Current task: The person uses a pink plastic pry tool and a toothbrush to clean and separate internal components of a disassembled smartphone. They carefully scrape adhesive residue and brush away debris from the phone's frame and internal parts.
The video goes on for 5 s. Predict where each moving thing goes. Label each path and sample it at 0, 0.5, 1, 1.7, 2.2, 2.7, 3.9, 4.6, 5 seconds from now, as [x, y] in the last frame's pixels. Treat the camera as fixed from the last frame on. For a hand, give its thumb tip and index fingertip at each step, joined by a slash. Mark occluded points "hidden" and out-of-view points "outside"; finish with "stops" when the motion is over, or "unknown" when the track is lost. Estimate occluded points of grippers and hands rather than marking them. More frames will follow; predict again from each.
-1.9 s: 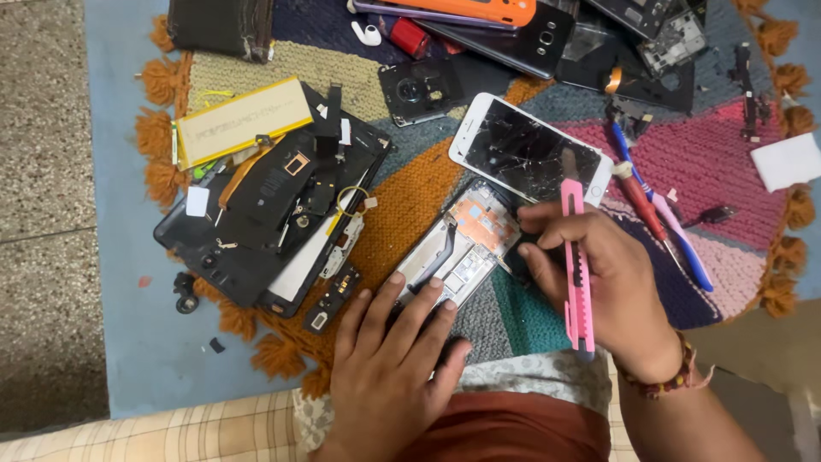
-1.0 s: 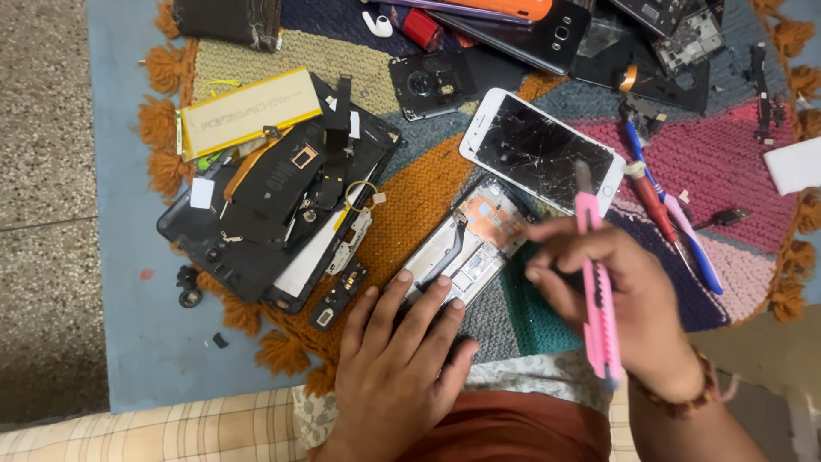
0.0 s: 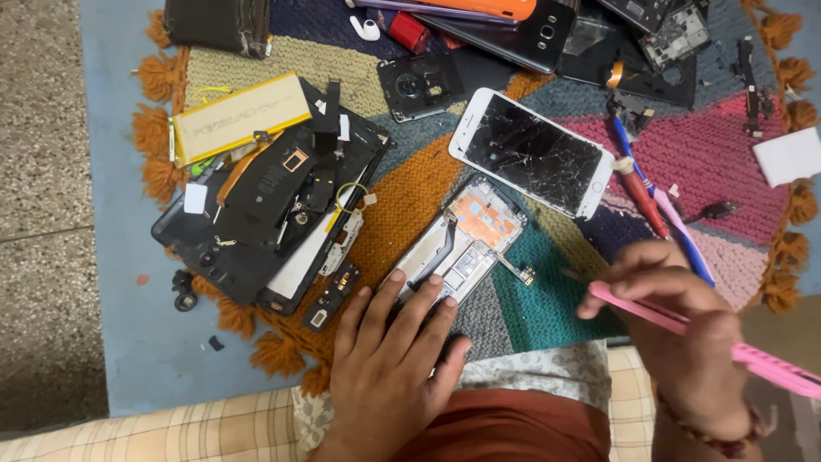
pink utility knife: [706, 336] [578, 328] [588, 296] [564, 231] [637, 297] [577, 315] [569, 322] [565, 341] [551, 352]
narrow circuit board with flex cable: [466, 268] [466, 268] [461, 264] [473, 259] [484, 206] stops
left hand: [466, 343]/[448, 304] [458, 336]/[444, 303] [450, 332]/[441, 303] [449, 331]/[440, 300] [456, 334]/[447, 299] stops
right hand: [723, 314]/[623, 298] [526, 308]/[541, 269] [531, 276]/[541, 253] [487, 211]/[468, 192] [567, 270]/[575, 262] [522, 296]/[539, 288] [513, 305]/[528, 299] [512, 324]/[523, 316] [504, 335]/[510, 328]

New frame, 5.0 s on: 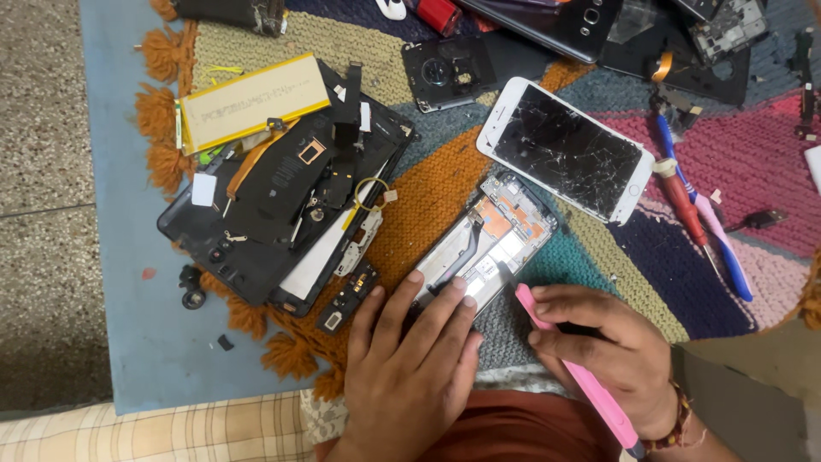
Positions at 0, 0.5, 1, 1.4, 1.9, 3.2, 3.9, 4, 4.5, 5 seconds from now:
pink utility knife: [577, 370] [573, 371] [576, 366] [584, 359] [610, 354] [592, 343] [758, 234] [811, 213] [780, 217] [780, 217]
left hand: [475, 337]/[467, 304] [475, 337]/[467, 304] [475, 338]/[467, 304] [475, 338]/[467, 305] [476, 341]/[466, 309] [473, 340]/[466, 308] [472, 340]/[463, 309] [471, 341]/[464, 309] [467, 339]/[462, 310] [458, 335]/[453, 316]
right hand: [525, 347]/[533, 341] [524, 354]/[529, 340] [526, 345]/[534, 339] [532, 333]/[540, 323] [548, 324]/[562, 317] [535, 324]/[549, 308] [691, 255]/[716, 225] [739, 230]/[795, 188] [707, 238]/[732, 221] [719, 233]/[737, 234]

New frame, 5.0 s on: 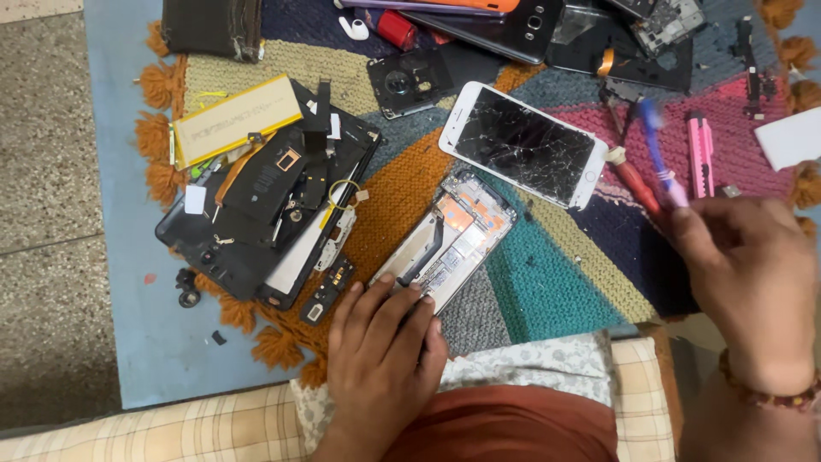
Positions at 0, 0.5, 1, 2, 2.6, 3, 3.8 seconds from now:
blue and pink toothbrush: [675, 195] [528, 324] [541, 298] [538, 303] [539, 310] [574, 279] [684, 188]
left hand: [434, 319]/[427, 301] [437, 318]/[431, 295] [438, 320]/[431, 295] [439, 317]/[433, 295] [438, 317]/[429, 294] [438, 317]/[429, 294] [453, 294]/[429, 259]
right hand: [681, 211]/[701, 212] [554, 354]/[535, 329] [564, 327]/[548, 293] [573, 339]/[551, 322] [562, 336]/[544, 302] [592, 309]/[582, 278] [670, 224]/[691, 202]

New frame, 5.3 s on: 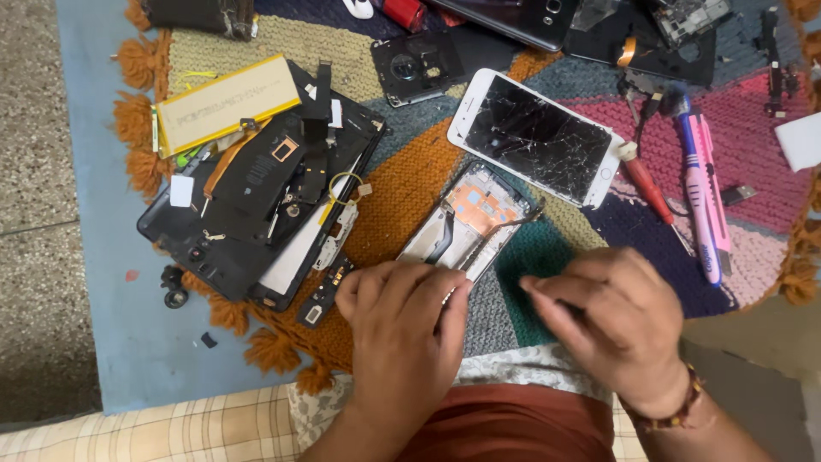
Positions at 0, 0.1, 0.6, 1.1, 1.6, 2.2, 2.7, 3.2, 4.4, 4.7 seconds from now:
pink utility knife: [713, 186] [713, 186] [713, 186] [713, 186] [713, 186] [713, 186] [719, 183] [796, 232] [625, 264] [624, 270]
narrow circuit board with flex cable: [475, 254] [474, 254] [472, 259] [472, 257] [468, 256] [463, 252] [469, 271] [472, 272] [462, 273] [462, 273]
left hand: [464, 289]/[459, 278] [462, 292]/[459, 281] [473, 306]/[468, 287] [472, 309]/[471, 288] [471, 301]/[463, 280] [497, 323]/[461, 281] [457, 313]/[436, 291] [447, 304]/[430, 281] [435, 295]/[431, 279] [434, 293]/[431, 279]
right hand: [529, 295]/[550, 293] [511, 291]/[535, 289] [493, 287]/[502, 282] [494, 292]/[501, 285] [549, 254]/[569, 260] [692, 218]/[702, 205] [715, 215]/[736, 193] [802, 219]/[776, 228] [525, 292]/[536, 270] [526, 295]/[538, 276]

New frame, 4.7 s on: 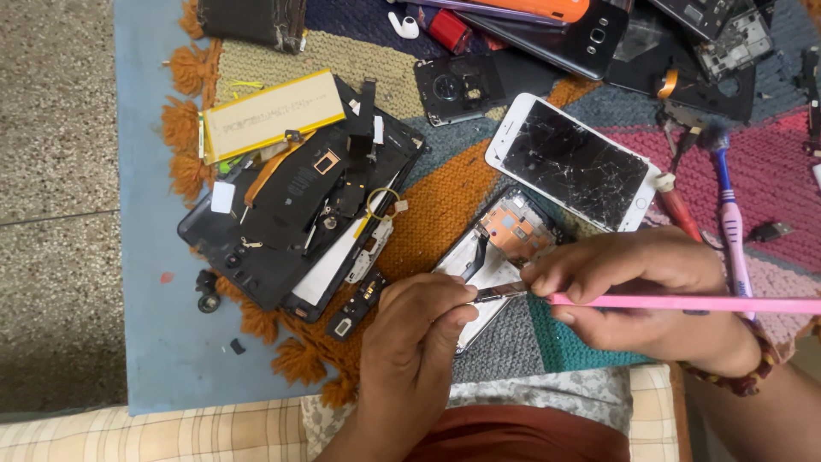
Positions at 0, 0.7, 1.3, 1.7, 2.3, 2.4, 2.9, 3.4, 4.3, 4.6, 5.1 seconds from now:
pink utility knife: [680, 303] [672, 382] [610, 402] [601, 400] [605, 380] [617, 376] [667, 379] [669, 385] [688, 272] [708, 240] [622, 204]
left hand: [467, 309]/[465, 295] [468, 309]/[464, 294] [470, 308]/[464, 292] [468, 304]/[463, 290] [485, 316]/[481, 299] [481, 315]/[474, 296] [472, 307]/[468, 290] [474, 308]/[466, 291] [479, 313]/[469, 285] stops
right hand: [562, 317]/[576, 299] [537, 345]/[555, 330] [529, 343]/[562, 349] [524, 337]/[560, 353] [521, 317]/[543, 317] [533, 319]/[547, 314] [548, 334]/[569, 323] [537, 344]/[559, 329] [575, 257]/[586, 239] [613, 253]/[604, 277] [665, 235]/[686, 215]

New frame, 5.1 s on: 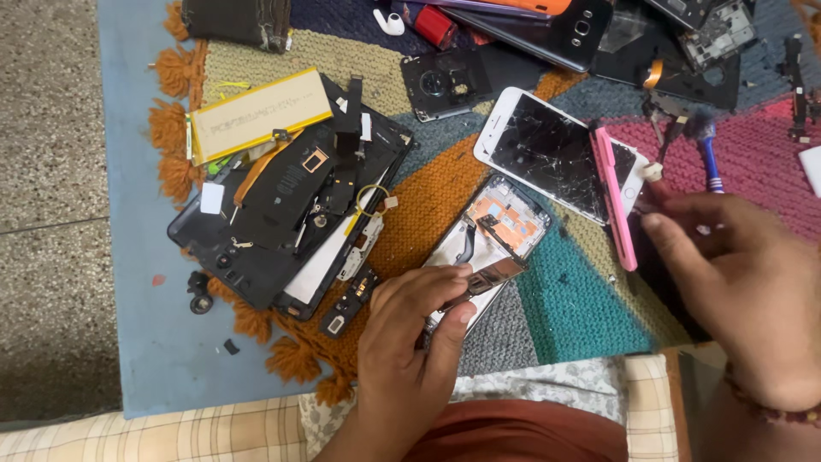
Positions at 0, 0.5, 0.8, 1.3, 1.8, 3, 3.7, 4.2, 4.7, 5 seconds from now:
pink utility knife: [612, 195] [612, 195] [594, 196] [724, 292] [662, 340] [666, 376] [656, 371] [654, 377] [649, 381] [645, 379]
narrow circuit board with flex cable: [490, 276] [495, 279] [496, 282] [487, 281] [484, 287] [488, 289] [483, 294] stops
left hand: [470, 305]/[459, 282] [475, 313]/[463, 290] [481, 317]/[470, 294] [456, 310]/[450, 290] [468, 305]/[456, 284] [474, 306]/[463, 288] stops
right hand: [653, 225]/[674, 205] [654, 258]/[673, 235] [583, 265]/[605, 230] [634, 276]/[646, 268] [538, 323]/[562, 318] [542, 332]/[560, 322] [534, 329]/[549, 322] [522, 338]/[537, 321] [517, 341]/[536, 328] [511, 332]/[536, 325]

